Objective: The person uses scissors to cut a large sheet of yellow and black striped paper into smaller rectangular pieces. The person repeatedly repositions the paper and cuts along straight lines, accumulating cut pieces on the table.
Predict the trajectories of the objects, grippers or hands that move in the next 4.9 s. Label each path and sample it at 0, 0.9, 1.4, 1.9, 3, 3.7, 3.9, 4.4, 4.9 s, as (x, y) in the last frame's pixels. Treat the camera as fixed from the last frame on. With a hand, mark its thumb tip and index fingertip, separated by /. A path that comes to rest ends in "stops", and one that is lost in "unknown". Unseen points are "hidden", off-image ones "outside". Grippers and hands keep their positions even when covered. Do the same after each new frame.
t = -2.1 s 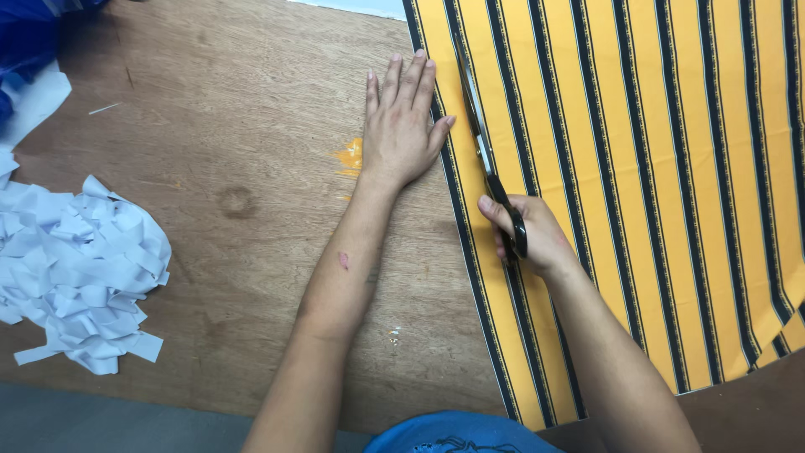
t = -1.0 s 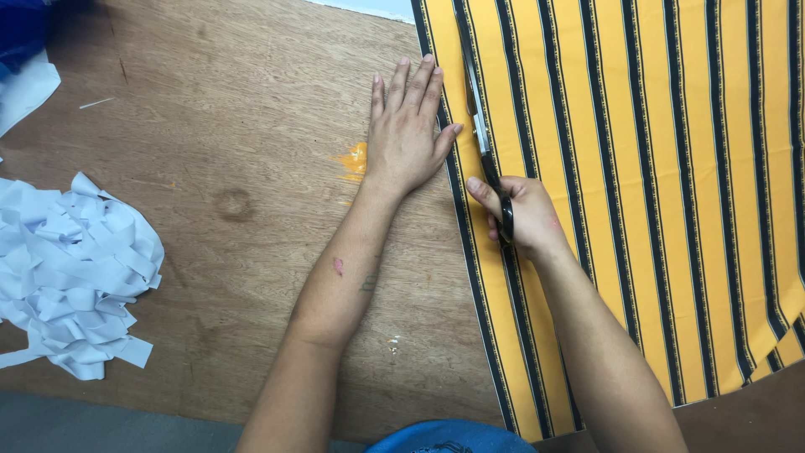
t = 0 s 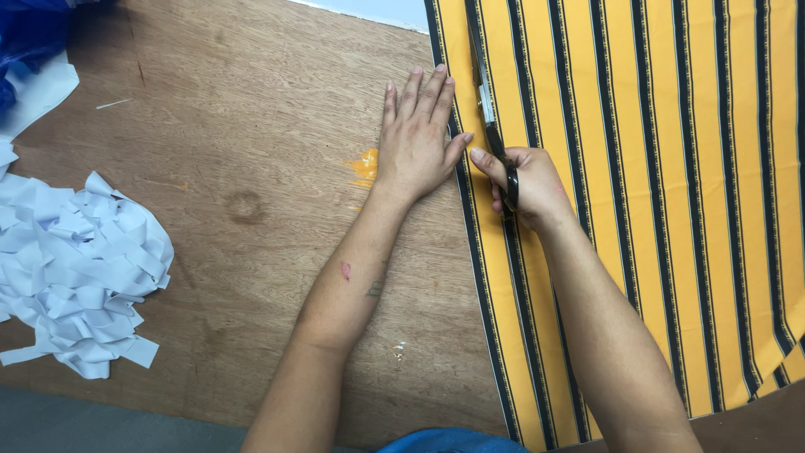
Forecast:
large black-handled scissors: (487, 106) (486, 75) (481, 51) (479, 46) (761, 358) (751, 338) (758, 337) (741, 329) (744, 310)
large yellow and black striped sheet: (642, 189) (642, 189) (642, 189) (642, 189) (642, 189) (642, 189) (642, 189) (651, 128) (649, 149)
yellow and black striped strip: (488, 224) (488, 224) (488, 224) (488, 224) (518, 305) (589, 227) outside hidden hidden
left hand: (468, 133)/(445, 79) (467, 134)/(446, 78) (468, 135)/(447, 76) (468, 136)/(445, 78) (494, 291)/(491, 260) (627, 200)/(580, 194) outside (558, 247)/(538, 204) (532, 256)/(507, 216)
right hand: (474, 152)/(491, 178) (472, 116)/(493, 150) (470, 83)/(492, 121) (466, 76)/(487, 116) (709, 380)/(704, 397) (707, 365)/(718, 378) (714, 366)/(722, 379) (694, 358)/(704, 366) (692, 344)/(705, 350)

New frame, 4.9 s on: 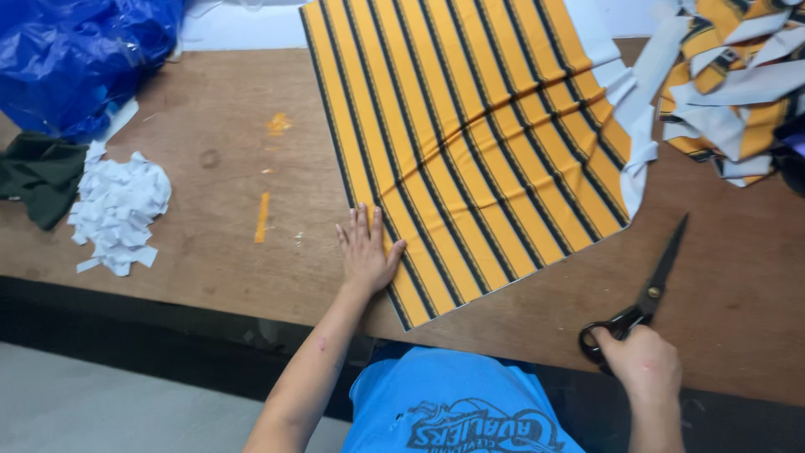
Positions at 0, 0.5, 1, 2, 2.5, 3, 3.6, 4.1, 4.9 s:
large black-handled scissors: (653, 293) (644, 279) (644, 279) (644, 279) (644, 279) (644, 279) (652, 256) (538, 365) (454, 326)
large yellow and black striped sheet: (478, 138) (469, 142) (456, 140) (405, 126) (433, 125) (466, 124) (479, 161) (478, 170) (476, 190)
left hand: (402, 238)/(373, 204) (358, 138)/(343, 108) (339, 50)/(326, 30) (371, 218)/(368, 198) (407, 297)/(401, 268) (408, 307)/(404, 279) (417, 293)/(406, 263) (415, 293)/(404, 261) (409, 292)/(393, 260)
right hand: (594, 330)/(624, 344) (521, 300)/(537, 291) (384, 328)/(408, 296) (527, 239)/(545, 226) (656, 167)/(670, 158) (691, 202)/(708, 205) (621, 296)/(655, 301) (544, 426)/(553, 432) (461, 379)/(478, 383)

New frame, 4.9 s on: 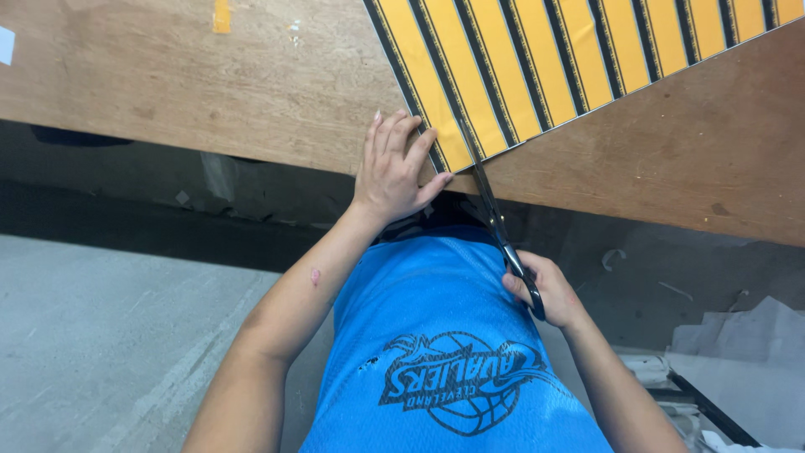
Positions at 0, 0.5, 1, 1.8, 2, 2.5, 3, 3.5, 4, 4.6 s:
large black-handled scissors: (496, 220) (497, 220) (500, 220) (487, 185) (488, 185) (474, 147) (466, 137) (459, 141) (443, 108) (443, 104)
left hand: (448, 177)/(432, 131) (449, 177)/(432, 131) (451, 177)/(433, 131) (451, 177)/(431, 124) (451, 176)/(430, 123) (451, 174)/(428, 121) (450, 170)/(426, 117) (422, 121)/(392, 65) (412, 107)/(380, 37) (409, 100)/(375, 31)
right hand: (500, 279)/(511, 281) (503, 277)/(512, 282) (505, 280)/(521, 291) (491, 242)/(508, 255) (491, 242)/(512, 257) (483, 208)/(497, 226) (475, 197)/(496, 217) (469, 197)/(486, 216) (455, 169)/(472, 194) (453, 161)/(473, 182)

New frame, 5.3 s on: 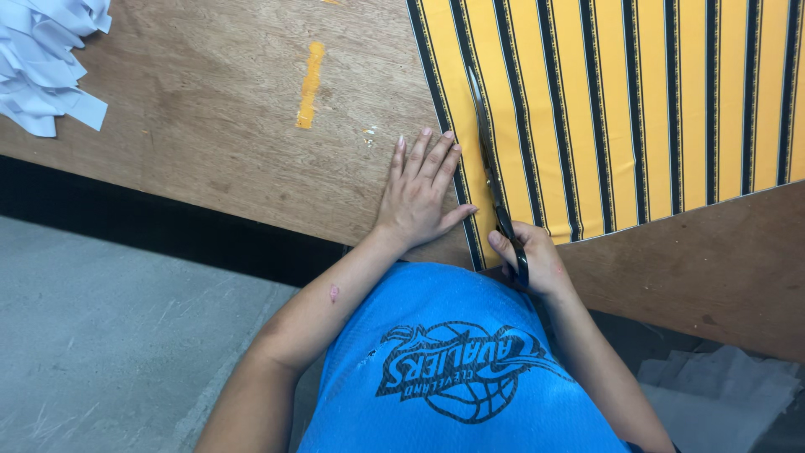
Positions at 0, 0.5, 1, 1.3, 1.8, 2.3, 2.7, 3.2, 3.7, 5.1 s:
large black-handled scissors: (493, 176) (493, 169) (484, 132) (483, 136) (481, 133) (476, 110) (474, 106) (465, 60) (462, 48) outside
left hand: (473, 209)/(454, 144) (472, 206)/(455, 141) (470, 204)/(452, 139) (469, 202)/(451, 138) (436, 78)/(418, 6) (436, 84)/(418, 12) (434, 81)/(417, 8) (434, 78)/(416, 4) (432, 74)/outside outside
right hand: (489, 233)/(500, 251) (493, 221)/(505, 243) (483, 191)/(492, 212) (475, 192)/(490, 214) (479, 187)/(492, 210) (471, 166)/(485, 191) (470, 159)/(485, 186) (460, 115)/(471, 145) (457, 98)/(470, 133) outside/(455, 39)

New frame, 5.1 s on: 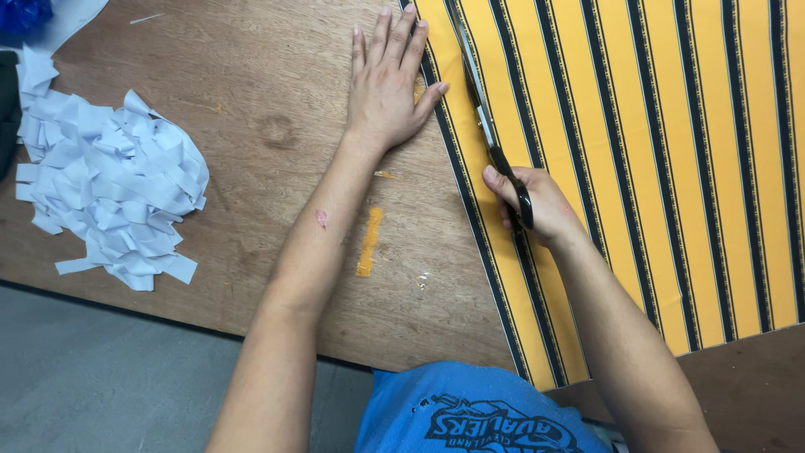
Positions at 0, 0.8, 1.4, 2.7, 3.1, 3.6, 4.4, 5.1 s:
large black-handled scissors: (485, 123) (475, 88) (472, 74) (462, 27) (461, 23) outside outside (678, 248)
yellow and black striped strip: (483, 195) (483, 195) (483, 195) (483, 195) (483, 195) (483, 195) (483, 195) (461, 167)
left hand: (443, 83)/(420, 18) (444, 86)/(414, 19) (444, 82)/(416, 14) (449, 85)/(418, 17) (449, 85)/(420, 18) (450, 86)/(419, 18) (451, 91)/(421, 20) (474, 219)/(478, 211)
right hand: (486, 169)/(501, 201) (473, 132)/(494, 167) (464, 129)/(491, 160) (453, 76)/(476, 111) (453, 78)/(475, 113) (450, 32)/(480, 83) (444, 25)/(475, 69) (652, 286)/(647, 305)

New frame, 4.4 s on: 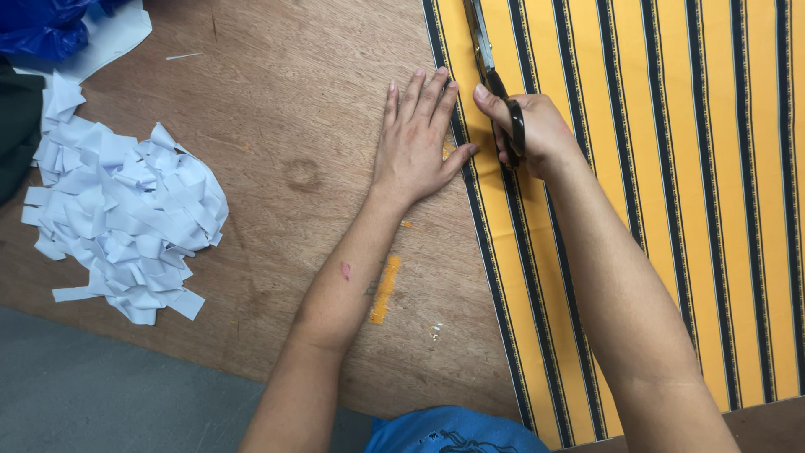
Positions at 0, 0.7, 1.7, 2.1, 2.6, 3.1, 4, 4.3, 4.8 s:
large black-handled scissors: (484, 53) (671, 300) outside (802, 386) (799, 357) outside (643, 446) (614, 391) (617, 386)
large yellow and black striped sheet: (660, 176) (660, 176) (660, 176) (659, 167) (679, 160) (708, 191) (727, 299) stops
yellow and black striped strip: (498, 220) (511, 232) outside hidden hidden hidden hidden hidden hidden
left hand: (475, 147)/(451, 81) (491, 268)/(495, 260) outside (602, 353)/(621, 309) (585, 357)/(591, 307) (584, 364)/(583, 317) (586, 357)/(585, 314) (585, 356)/(581, 310) (585, 356)/(579, 310)
right hand: (477, 91)/(500, 131) (647, 335)/(642, 352) (762, 406)/(737, 408) (749, 396)/(725, 397) (763, 368)/(736, 373) (761, 378)/(744, 378) outside (627, 448)/(626, 447) (626, 445)/(631, 445)

